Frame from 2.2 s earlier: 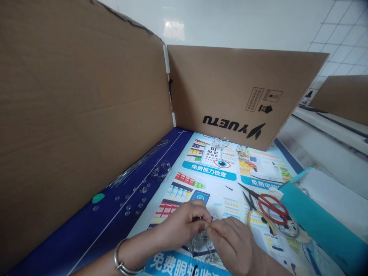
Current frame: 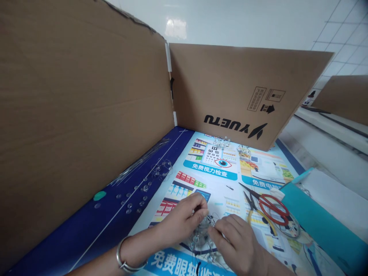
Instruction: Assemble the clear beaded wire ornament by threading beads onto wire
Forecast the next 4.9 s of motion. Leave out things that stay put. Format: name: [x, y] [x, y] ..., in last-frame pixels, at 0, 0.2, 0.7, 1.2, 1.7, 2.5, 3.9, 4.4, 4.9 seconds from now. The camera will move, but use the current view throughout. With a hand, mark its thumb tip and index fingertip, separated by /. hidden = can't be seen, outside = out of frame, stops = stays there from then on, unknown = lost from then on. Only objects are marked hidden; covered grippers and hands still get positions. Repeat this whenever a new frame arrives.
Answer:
clear beaded wire ornament: [202, 237] [206, 239] [206, 236] [207, 238] [207, 242] [206, 242] [206, 239] [209, 242] [208, 242]
left hand: [206, 208]/[204, 216] [210, 222]/[205, 228] [204, 229]/[208, 230] [202, 227]/[208, 224] [200, 231]/[205, 228] [200, 226]/[205, 226] [198, 228]/[209, 224] [202, 234]/[205, 234] [201, 233]/[203, 240]

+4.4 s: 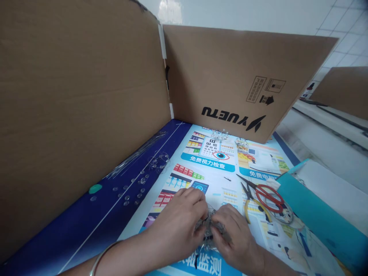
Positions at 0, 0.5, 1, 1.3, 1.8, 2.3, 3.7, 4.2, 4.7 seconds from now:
clear beaded wire ornament: [208, 230] [207, 230] [205, 231] [207, 231] [208, 230] [207, 230] [208, 227] [207, 229] [207, 221]
left hand: [200, 223]/[204, 222] [200, 222]/[202, 228] [201, 216]/[203, 222] [203, 222]/[200, 229] [202, 218]/[206, 226] [201, 217]/[205, 221] [208, 208]/[208, 216] [209, 208]/[210, 215] [204, 197]/[205, 202]
right hand: [217, 227]/[212, 223] [217, 226]/[211, 221] [218, 221]/[209, 212] [217, 221]/[205, 210] [217, 221]/[207, 212] [217, 219]/[207, 212] [218, 216]/[210, 211] [216, 215]/[213, 219] [222, 215]/[222, 219]

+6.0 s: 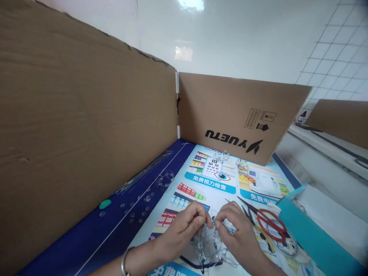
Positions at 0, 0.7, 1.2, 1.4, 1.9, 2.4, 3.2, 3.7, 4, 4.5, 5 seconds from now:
clear beaded wire ornament: [208, 243] [201, 239] [197, 244] [200, 245] [199, 245] [202, 233] [200, 234] [201, 231] [202, 232] [201, 234] [200, 240]
left hand: [205, 215]/[207, 224] [202, 207]/[201, 213] [207, 220]/[207, 226] [208, 221]/[208, 227] [207, 226]/[207, 227] [206, 218]/[206, 223] [205, 218]/[204, 223] [202, 214]/[203, 217] [202, 209]/[201, 214] [203, 216]/[202, 217] [204, 222]/[204, 231]
right hand: [220, 221]/[219, 228] [211, 210]/[213, 218] [206, 225]/[207, 229] [204, 228]/[207, 233] [209, 224]/[208, 229] [212, 214]/[213, 215] [211, 221]/[206, 224] [217, 213]/[216, 219] [217, 209]/[217, 215] [214, 218]/[212, 220] [212, 227]/[207, 234]

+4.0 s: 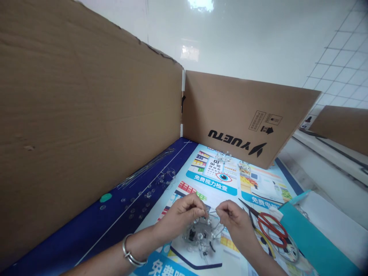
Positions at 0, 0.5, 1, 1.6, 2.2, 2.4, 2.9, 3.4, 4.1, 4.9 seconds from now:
clear beaded wire ornament: [203, 232] [202, 234] [201, 240] [202, 243] [200, 240] [199, 242] [198, 247] [197, 245] [200, 245] [195, 243]
left hand: [204, 209]/[204, 213] [204, 216]/[204, 217] [206, 222]/[205, 232] [208, 225]/[206, 238] [207, 225]/[202, 221] [204, 223]/[201, 221] [199, 220]/[198, 222] [201, 213]/[199, 215] [203, 218]/[203, 222] [201, 212]/[199, 215]
right hand: [219, 210]/[219, 216] [216, 218]/[214, 221] [214, 228]/[209, 235] [217, 226]/[209, 230] [216, 230]/[211, 236] [214, 227]/[210, 232] [212, 228]/[209, 226] [210, 222]/[207, 224] [215, 227]/[213, 231] [211, 233]/[209, 233]

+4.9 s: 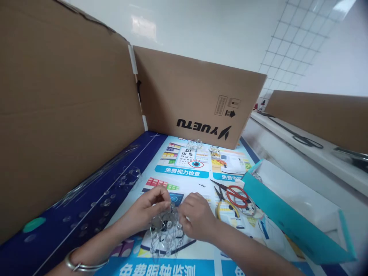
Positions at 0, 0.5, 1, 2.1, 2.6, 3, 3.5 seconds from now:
clear beaded wire ornament: [166, 231] [170, 205] [181, 213] [169, 239] [176, 228] [168, 239] [169, 245]
left hand: [169, 201]/[167, 204] [160, 191]/[158, 195] [168, 209]/[170, 214] [165, 214]/[168, 223] [152, 202]/[161, 210] [162, 217]/[166, 229] [168, 225]/[168, 237]
right hand: [183, 216]/[180, 218] [206, 177]/[203, 181] [202, 191]/[203, 185] [182, 221]/[179, 228] [199, 202]/[197, 206] [176, 234]/[172, 232] [176, 233]/[173, 242]

